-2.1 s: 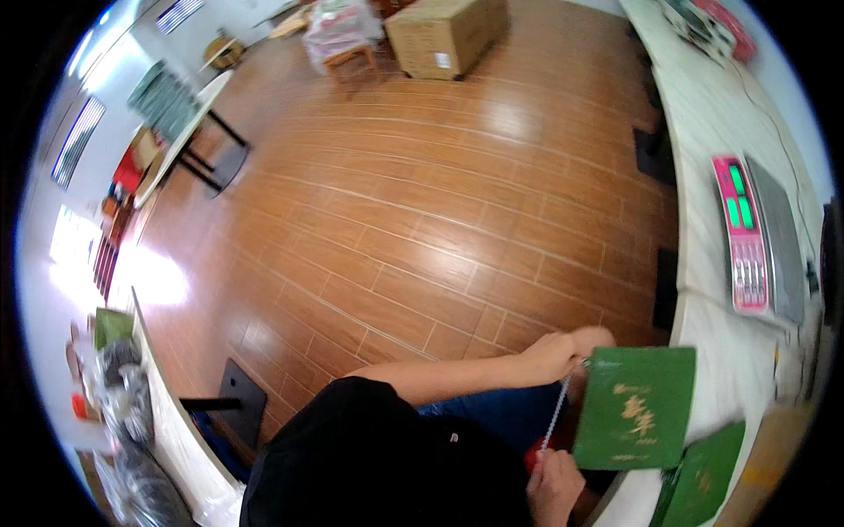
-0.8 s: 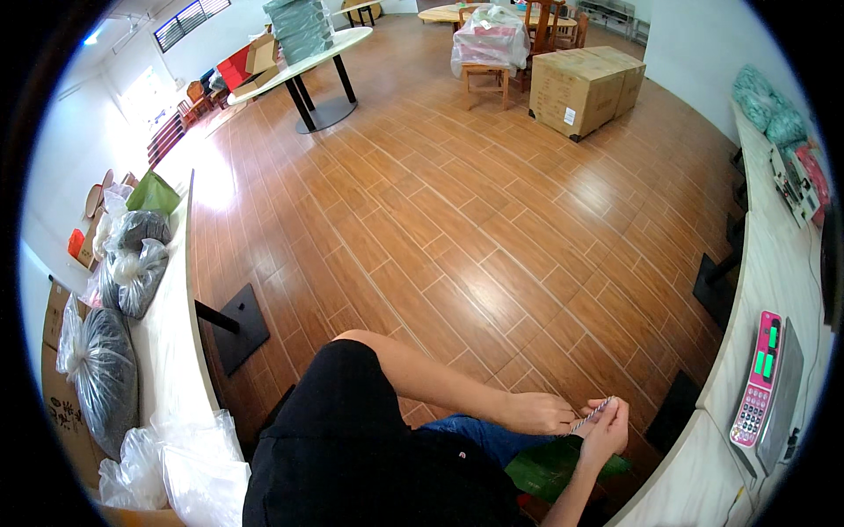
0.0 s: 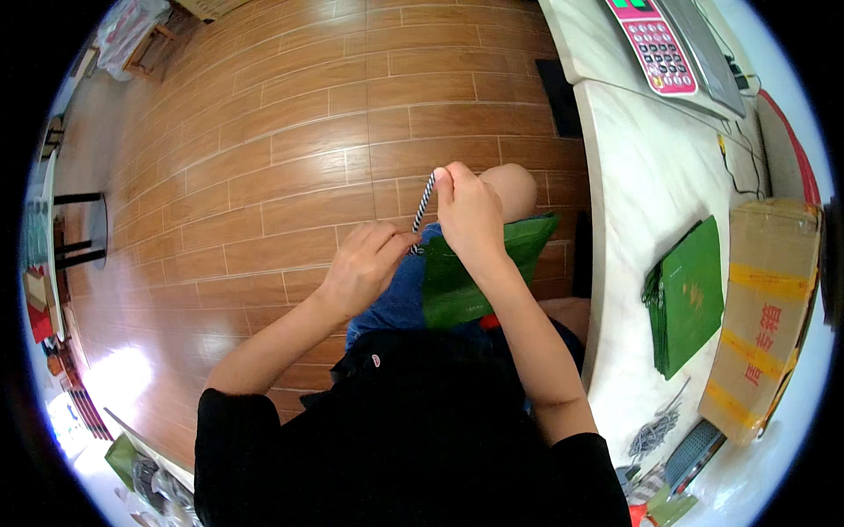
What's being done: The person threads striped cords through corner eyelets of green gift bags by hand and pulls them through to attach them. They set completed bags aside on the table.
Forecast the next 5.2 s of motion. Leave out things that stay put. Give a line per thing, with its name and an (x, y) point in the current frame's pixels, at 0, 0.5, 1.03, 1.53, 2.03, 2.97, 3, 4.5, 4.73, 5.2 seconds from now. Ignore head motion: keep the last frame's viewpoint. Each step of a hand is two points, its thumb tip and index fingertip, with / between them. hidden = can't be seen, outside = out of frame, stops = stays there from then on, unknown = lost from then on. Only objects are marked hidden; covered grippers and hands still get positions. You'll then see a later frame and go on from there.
green gift bag: (481, 274) (492, 252) (498, 256) (503, 259) (507, 261) (510, 260) (509, 260) (514, 260) (508, 257) (503, 255)
black and white striped cord: (425, 204) (412, 242) (411, 272) (443, 273) (449, 261) (455, 258) (455, 258) (463, 240) (462, 254) (461, 260)
left hand: (403, 252)/(413, 239) (403, 244)/(406, 235) (407, 255)/(407, 262) (430, 260)/(430, 257) (442, 262)/(447, 261) (447, 260)/(447, 267) (447, 261)/(447, 267) (453, 248)/(450, 246) (451, 239)/(447, 238) (448, 232)/(447, 233)
right hand: (438, 169)/(445, 185) (429, 245)/(430, 222) (431, 252)/(433, 231) (440, 275)/(452, 264) (456, 270)/(464, 266) (457, 271)/(469, 262) (456, 271)/(469, 261) (464, 251)/(471, 249) (473, 252)/(470, 268) (471, 266)/(459, 290)

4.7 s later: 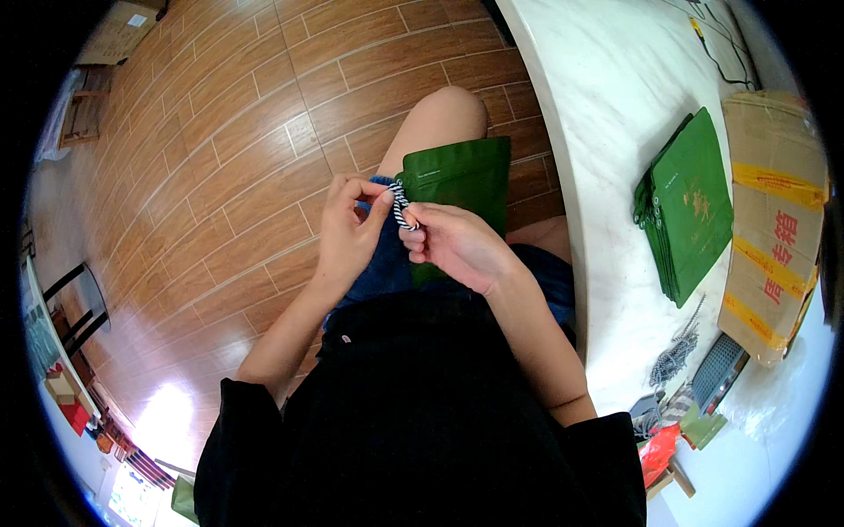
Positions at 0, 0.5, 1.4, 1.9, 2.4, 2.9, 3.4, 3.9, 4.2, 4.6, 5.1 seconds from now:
green gift bag: (458, 198) (453, 195) (471, 200) (470, 223) (441, 203) (447, 206) (451, 209) (467, 198) (465, 192) (444, 203) (441, 192)
black and white striped cord: (401, 208) (404, 214) (420, 205) (416, 187) (411, 110) (424, 117) (420, 121) (408, 132) (414, 133) (391, 166) (361, 169)
left hand: (387, 194)/(383, 194) (381, 187)/(384, 186) (415, 187)/(427, 198) (413, 186)/(423, 194) (396, 110)/(397, 116) (419, 123)/(422, 129) (412, 127)/(417, 131) (392, 145)/(401, 154) (399, 148)/(408, 156) (385, 161)/(403, 173) (379, 117)/(391, 122)
right hand: (411, 205)/(411, 225) (415, 219)/(410, 250) (411, 244)/(397, 255) (442, 163)/(437, 150) (432, 103)/(430, 104) (428, 120)/(415, 104) (423, 123)/(421, 117) (424, 122)/(423, 113) (436, 121)/(437, 111) (412, 123)/(416, 117) (396, 118)/(395, 104)

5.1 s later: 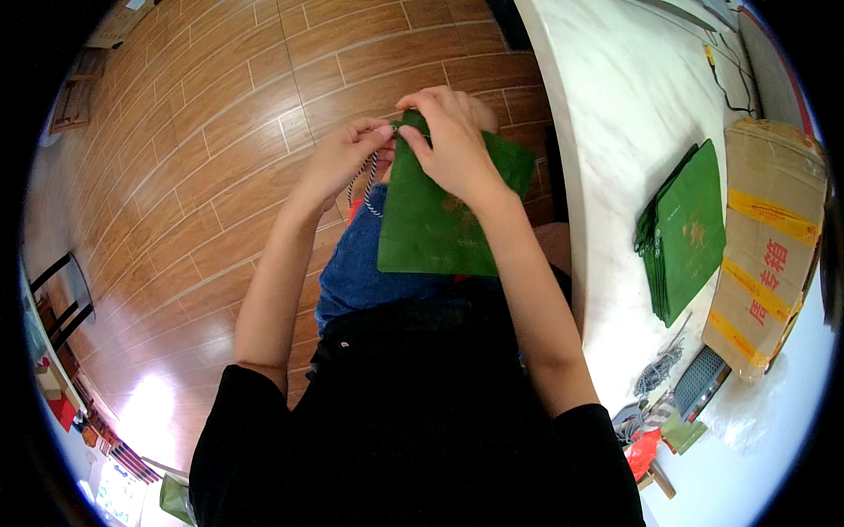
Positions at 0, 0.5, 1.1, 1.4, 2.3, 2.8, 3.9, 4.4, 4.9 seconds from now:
green gift bag: (448, 207) (451, 175) (489, 191) (474, 297) (448, 307) (444, 301) (450, 267) (457, 263) (460, 265)
black and white striped cord: (367, 178) (358, 183) (491, 212) (480, 232) (410, 286) (411, 283) (447, 300) (455, 305) (461, 306)
left hand: (389, 125)/(399, 130) (353, 148)/(356, 147) (440, 200)/(445, 182) (388, 214)/(396, 215) (410, 311)/(404, 275) (407, 304)/(400, 274) (425, 312)/(424, 285) (448, 322)/(436, 302) (435, 319)/(437, 304)
right hand: (408, 129)/(408, 113) (355, 204)/(371, 192) (506, 201)/(513, 246) (550, 219)/(551, 278) (438, 280)/(439, 270) (436, 279)/(438, 269) (447, 321)/(454, 296) (466, 308)/(464, 295) (461, 311)/(464, 298)

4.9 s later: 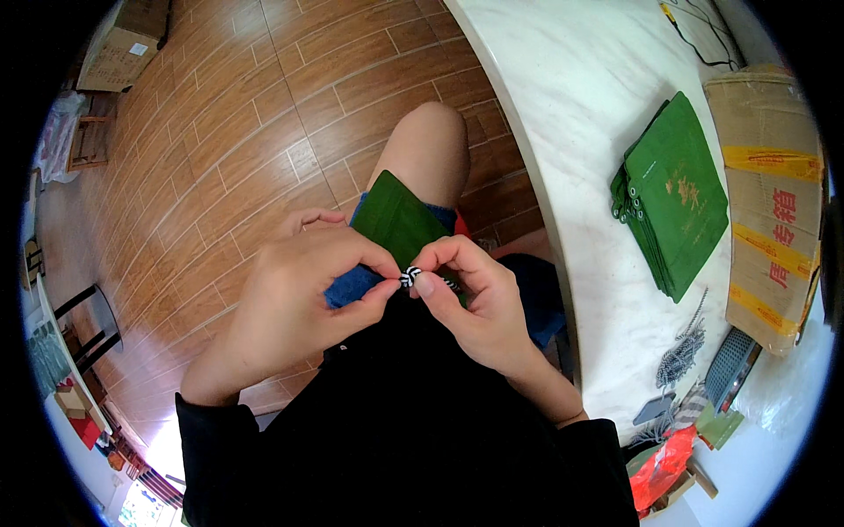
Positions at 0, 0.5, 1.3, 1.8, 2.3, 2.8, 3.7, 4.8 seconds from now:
green gift bag: (406, 237) (410, 233) (411, 231) (415, 227) (420, 230) (432, 245) (420, 240) (430, 235)
black and white striped cord: (411, 277) (416, 284) (409, 278) (413, 273) (417, 272) (436, 275) (451, 309) (427, 276)
left hand: (385, 288)/(382, 272) (390, 288)/(389, 276) (374, 284)/(385, 269) (387, 287)/(392, 262) (401, 279)/(401, 264) (409, 269)/(407, 260) (400, 304)/(413, 303) (412, 289)/(409, 265)
right hand: (415, 283)/(419, 272) (420, 289)/(421, 270) (412, 284)/(415, 268) (424, 275)/(419, 264) (435, 271)/(438, 261) (437, 248)/(424, 261) (443, 316)/(442, 338) (439, 289)/(443, 268)

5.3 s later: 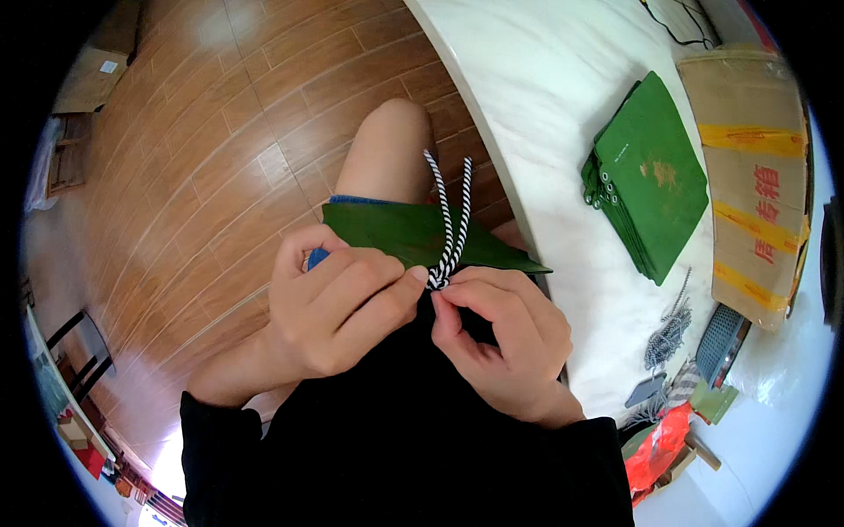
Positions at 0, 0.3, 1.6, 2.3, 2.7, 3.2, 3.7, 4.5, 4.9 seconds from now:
green gift bag: (425, 240) (436, 242) (419, 264) (419, 263) (419, 266) (428, 269) (420, 280) (437, 376) (599, 302)
black and white striped cord: (447, 244) (436, 247) (417, 250) (411, 254) (417, 251) (411, 250) (411, 248) (315, 256) (418, 159)
left hand: (402, 290)/(415, 274) (419, 300)/(434, 290) (401, 255)/(410, 242) (408, 267)/(408, 245) (406, 265)/(405, 239) (407, 270)/(405, 234) (381, 255)/(397, 242) (200, 155)/(307, 79) (432, 183)/(461, 165)
right hand: (441, 298)/(455, 284) (465, 297)/(476, 285) (430, 271)/(441, 252) (424, 265)/(434, 256) (439, 259)/(444, 252) (453, 244)/(455, 216) (447, 263)/(439, 265) (528, 239)/(514, 213) (642, 276)/(638, 249)

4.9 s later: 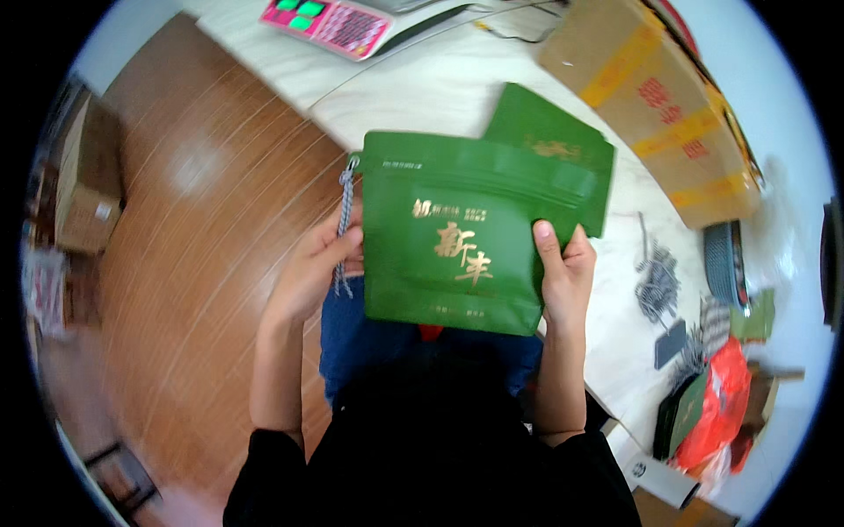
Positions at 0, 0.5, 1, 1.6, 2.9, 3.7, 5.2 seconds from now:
green gift bag: (464, 237) (636, 265) (665, 335) (662, 329) (691, 415) stops
black and white striped cord: (346, 217) (564, 191) (612, 273) (613, 252) (703, 363) hidden hidden
green gift bag: (554, 142) (554, 142) (554, 142) (554, 142) (554, 142) (554, 153) (586, 240)
black and white striped cord: hidden hidden hidden hidden hidden (737, 276) (603, 303)
left hand: (359, 228)/(378, 214) (588, 225)/(595, 210) (659, 225)/(655, 250) (645, 270)/(637, 275) (503, 158)/(490, 137) (492, 166)/(476, 142) (494, 272)/(501, 235)
right hand: (540, 224)/(535, 210) (619, 355)/(599, 343) (615, 371)/(605, 364) (620, 362)/(611, 355) (659, 299)/(660, 303) (734, 275)/(733, 269) (584, 334)/(589, 313)

